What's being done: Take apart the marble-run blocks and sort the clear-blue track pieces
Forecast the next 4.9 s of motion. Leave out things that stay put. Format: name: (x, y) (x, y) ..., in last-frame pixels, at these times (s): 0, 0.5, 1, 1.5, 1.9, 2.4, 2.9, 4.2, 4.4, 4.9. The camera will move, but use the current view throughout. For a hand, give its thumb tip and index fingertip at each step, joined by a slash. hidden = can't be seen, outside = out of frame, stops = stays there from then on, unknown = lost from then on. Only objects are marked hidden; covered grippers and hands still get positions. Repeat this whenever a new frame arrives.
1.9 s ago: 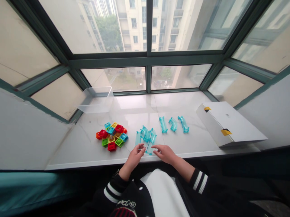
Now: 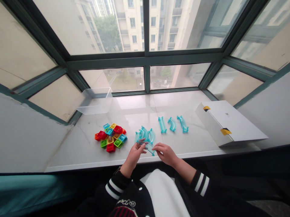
clear-blue straight track piece: (147, 148) (148, 145) (153, 138) (160, 128) (162, 124) stops
left hand: (146, 143)/(145, 140) (143, 141)/(143, 140) (153, 142)/(153, 140) (162, 141)/(162, 135) (163, 137)/(162, 131) (165, 134)/(163, 127) (164, 134)/(163, 128) (165, 135)/(163, 128) (164, 135)/(162, 128) (149, 128)/(148, 124)
right hand: (158, 150)/(152, 151) (157, 155)/(153, 147) (160, 146)/(159, 141) (167, 137)/(163, 133) (167, 132)/(164, 129) (168, 129)/(165, 128) (167, 129)/(164, 127) (167, 129)/(164, 128) (166, 130)/(164, 128) (168, 134)/(165, 131)

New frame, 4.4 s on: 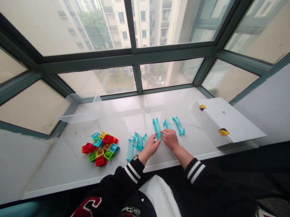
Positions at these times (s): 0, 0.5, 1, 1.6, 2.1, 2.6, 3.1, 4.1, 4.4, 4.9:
clear-blue curved track piece: (137, 140) (137, 140) (137, 140) (136, 141) (131, 143) (129, 144) (126, 144) (129, 148) (128, 145) (134, 146)
left hand: (160, 140)/(158, 133) (142, 136)/(141, 131) (127, 155)/(125, 150) (138, 147)/(134, 140) (129, 151)/(127, 146) (122, 150)/(126, 147) (117, 150)/(124, 146) (121, 155)/(125, 150) (126, 157)/(126, 149) (136, 159)/(133, 149)
right hand: (162, 134)/(160, 133) (163, 140)/(160, 136) (160, 154)/(156, 153) (160, 154)/(156, 153) (160, 154)/(157, 153) (160, 154)/(157, 154) (159, 154)/(156, 152) (140, 146)/(140, 138) (144, 145)/(145, 133) (147, 152)/(146, 148)

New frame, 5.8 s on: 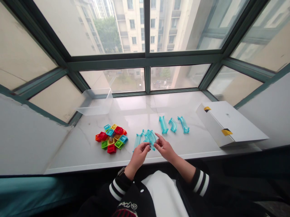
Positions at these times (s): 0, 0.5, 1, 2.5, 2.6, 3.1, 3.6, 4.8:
clear-blue curved track piece: (152, 139) (158, 132) (176, 126) (174, 123) stops
left hand: (150, 146)/(151, 144) (158, 139)/(158, 138) (174, 141)/(175, 132) (180, 134)/(173, 126) (181, 134)/(173, 126) (182, 135)/(175, 125) (162, 136)/(162, 135) (146, 143)/(147, 144)
right hand: (155, 144)/(154, 134) (163, 144)/(161, 142) (180, 137)/(177, 135) (176, 129)/(174, 128) (176, 130)/(174, 128) (176, 129)/(174, 128) (172, 142)/(169, 139) (156, 153)/(153, 143)

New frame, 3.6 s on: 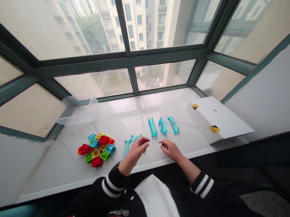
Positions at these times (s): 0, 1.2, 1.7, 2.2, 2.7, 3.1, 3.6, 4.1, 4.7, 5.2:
clear-blue curved track piece: hidden (138, 146) (136, 144) (141, 143) (141, 143) (144, 142) (156, 133) (165, 125) (164, 123) (164, 123)
left hand: (149, 143)/(149, 141) (134, 150)/(136, 152) (132, 149)/(135, 146) (138, 151)/(141, 146) (141, 153)/(141, 147) (138, 150)/(135, 142) (152, 151)/(153, 141) (165, 141)/(165, 132) (168, 136)/(162, 128) (168, 136)/(163, 128)
right hand: (162, 146)/(159, 144) (148, 159)/(144, 149) (146, 158)/(142, 148) (143, 158)/(140, 155) (147, 155)/(143, 154) (151, 153)/(147, 152) (165, 145)/(162, 143) (170, 135)/(168, 133) (168, 130)/(166, 128) (167, 130)/(165, 128)

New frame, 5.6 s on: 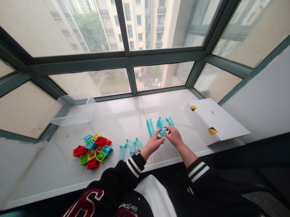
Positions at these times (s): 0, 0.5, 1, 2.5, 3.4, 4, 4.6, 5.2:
clear-blue straight track piece: (121, 155) (121, 155) (121, 155) (123, 157) (124, 155) (135, 155) (142, 155) (139, 149)
left hand: (166, 138)/(162, 129) (127, 144)/(128, 140) (118, 162)/(117, 154) (121, 160)/(122, 157) (123, 157)/(121, 149) (137, 165)/(136, 153) (137, 164)/(138, 158) (137, 164)/(137, 154)
right hand: (166, 132)/(164, 128) (168, 145)/(166, 146) (155, 152)/(152, 149) (148, 158)/(144, 153) (149, 157)/(145, 151) (141, 152)/(139, 154) (147, 145)/(147, 149) (140, 161)/(139, 146)

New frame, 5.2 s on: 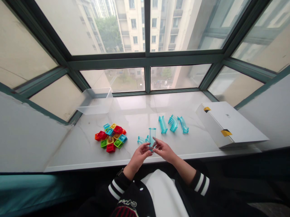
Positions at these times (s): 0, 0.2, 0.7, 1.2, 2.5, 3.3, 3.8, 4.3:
clear-blue straight track piece: (152, 139) (150, 138) (159, 128) (164, 122) stops
left hand: (151, 151)/(150, 144) (150, 148)/(148, 142) (159, 139)/(157, 133) (165, 135)/(164, 127) (166, 134)/(163, 126) (165, 135)/(163, 127) (165, 135)/(163, 128) (143, 135)/(144, 131)
right hand: (153, 149)/(152, 137) (155, 149)/(155, 136) (164, 139)/(160, 137) (170, 131)/(166, 128) (169, 128)/(165, 127) (169, 129)/(166, 127) (168, 129)/(165, 127) (166, 139)/(162, 137)

